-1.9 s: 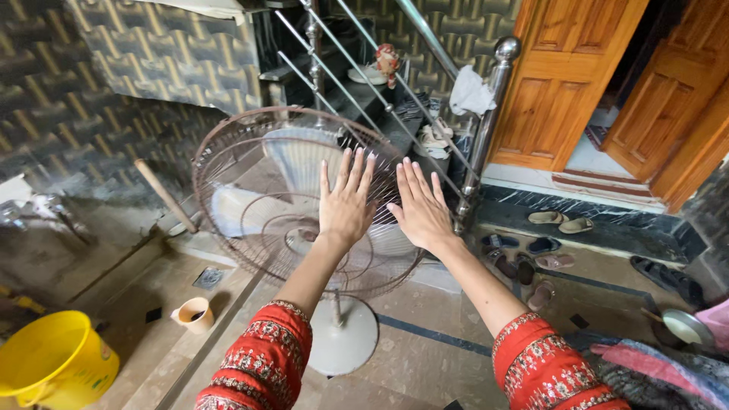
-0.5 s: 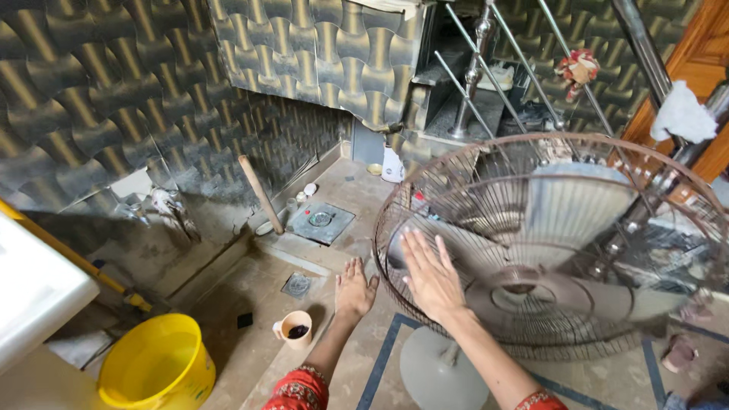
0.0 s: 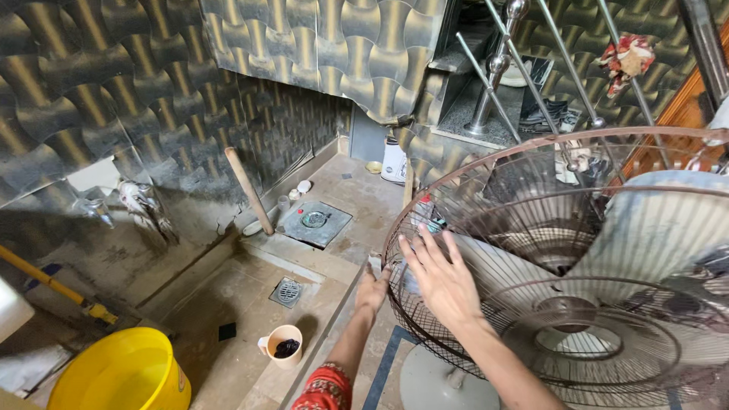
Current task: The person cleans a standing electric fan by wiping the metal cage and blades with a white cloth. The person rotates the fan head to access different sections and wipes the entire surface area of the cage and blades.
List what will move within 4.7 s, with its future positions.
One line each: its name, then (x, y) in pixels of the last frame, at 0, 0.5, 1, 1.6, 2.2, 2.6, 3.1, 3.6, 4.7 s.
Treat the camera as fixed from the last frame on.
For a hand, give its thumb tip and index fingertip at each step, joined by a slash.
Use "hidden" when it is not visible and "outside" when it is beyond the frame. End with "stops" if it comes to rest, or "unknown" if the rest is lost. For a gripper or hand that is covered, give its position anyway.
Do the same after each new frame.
pedestal fan with brown wire cage: (566, 290) (561, 297) (568, 304) (570, 307) (580, 317) (587, 318) (593, 315) (586, 312) (593, 307)
left hand: (389, 268)/(368, 262) (389, 266)/(385, 248) (389, 277)/(397, 269) (391, 290)/(391, 272) (398, 312)/(405, 308) (400, 313)/(403, 315) (411, 323)/(407, 322) (406, 313)/(404, 316) (410, 326)/(413, 317)
right hand: (429, 276)/(406, 237) (425, 280)/(407, 243) (428, 293)/(412, 257) (418, 309)/(416, 285) (405, 341)/(407, 329) (405, 321)/(413, 318) (411, 322)/(411, 319) (414, 331)/(406, 325) (440, 368)/(444, 361)

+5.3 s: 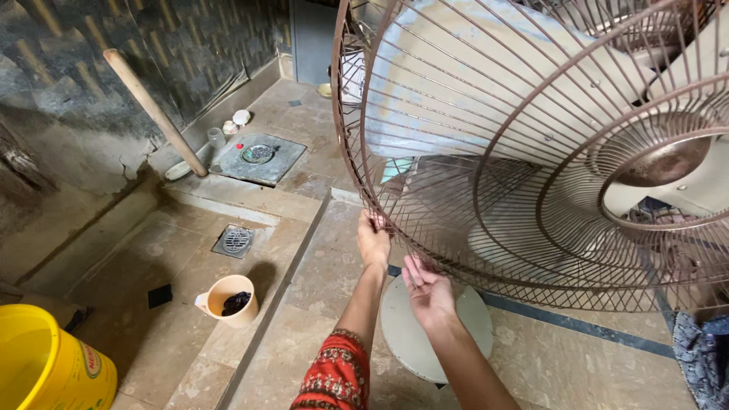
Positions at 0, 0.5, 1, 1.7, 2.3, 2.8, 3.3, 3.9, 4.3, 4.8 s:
pedestal fan with brown wire cage: (638, 159) (641, 142) (645, 145) (647, 142) (613, 137) outside outside outside outside outside
left hand: (380, 222)/(381, 217) (405, 246)/(410, 246) (405, 236)/(405, 235) (405, 246)/(407, 241) (414, 235)/(370, 186) outside outside outside outside outside
right hand: (421, 266)/(419, 255) (426, 268)/(434, 253) (431, 267)/(433, 262) (435, 264)/(430, 262) (468, 256)/(487, 244) outside outside outside unknown

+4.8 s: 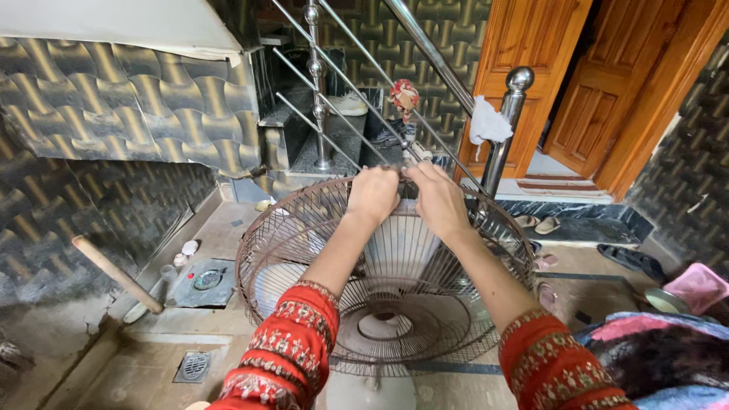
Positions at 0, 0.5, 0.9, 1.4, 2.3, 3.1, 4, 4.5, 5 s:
pedestal fan with brown wire cage: (385, 287) (385, 298) (371, 284) (389, 289) (405, 292) (388, 286) (384, 287) (371, 285) (386, 293)
left hand: (393, 186)/(392, 177) (440, 222)/(427, 178) (484, 266)/(482, 189) (481, 258)/(486, 187) (430, 247)/(421, 182) (301, 194)/(297, 192) (310, 213)/(304, 181) (271, 245)/(250, 221) (249, 248)/(243, 234)
right hand: (425, 189)/(407, 173) (445, 217)/(448, 184) (477, 246)/(499, 194) (489, 250)/(500, 194) (434, 230)/(439, 182) (312, 231)/(310, 179) (316, 243)/(310, 182) (298, 241)/(307, 184) (260, 288)/(241, 231)

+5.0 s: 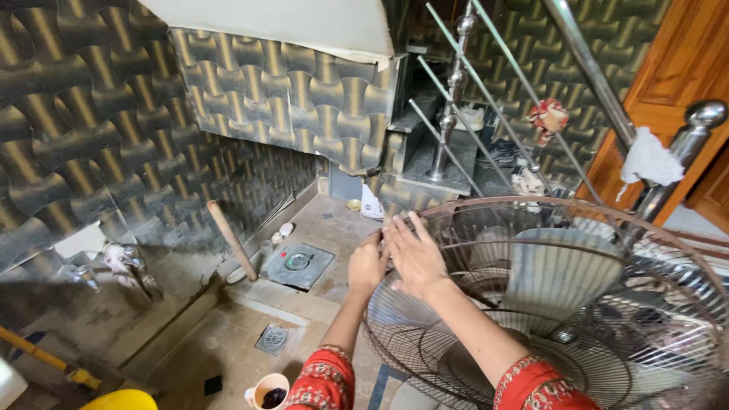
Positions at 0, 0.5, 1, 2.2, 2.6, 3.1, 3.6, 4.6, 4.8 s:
pedestal fan with brown wire cage: (535, 330) (511, 320) (517, 328) (509, 327) (513, 330) (525, 337) (547, 347) (554, 337) (554, 341)
left hand: (385, 245)/(380, 230) (388, 248)/(380, 224) (393, 255)/(385, 226) (466, 276)/(454, 209) (522, 318)/(535, 263) outside/(714, 342) (718, 393)/(672, 339) outside/(700, 385) outside/(688, 375)
right hand: (398, 289)/(390, 228) (402, 277)/(383, 223) (406, 282)/(391, 227) (504, 291)/(533, 229) (533, 324)/(549, 270) outside outside/(719, 372) outside/(712, 381) outside

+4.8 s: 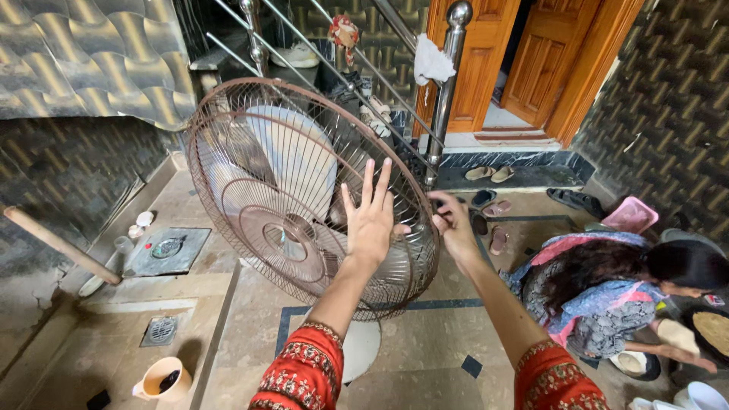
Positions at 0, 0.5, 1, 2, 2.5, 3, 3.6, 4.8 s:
pedestal fan with brown wire cage: (304, 214) (299, 214) (301, 213) (281, 225) (285, 215) (274, 217) (263, 214) (278, 214)
left hand: (409, 232)/(383, 203) (405, 274)/(424, 232) (417, 284)/(425, 234) (316, 280)/(349, 245) (269, 279)/(308, 245) (247, 257)/(256, 207) (275, 186)/(257, 117) (294, 170)/(275, 98)
right hand: (436, 221)/(432, 201) (437, 278)/(436, 261) (438, 270)/(431, 262) (376, 291)/(398, 264) (374, 290)/(386, 248) (324, 251)/(335, 211) (283, 172)/(297, 115) (284, 162)/(294, 101)

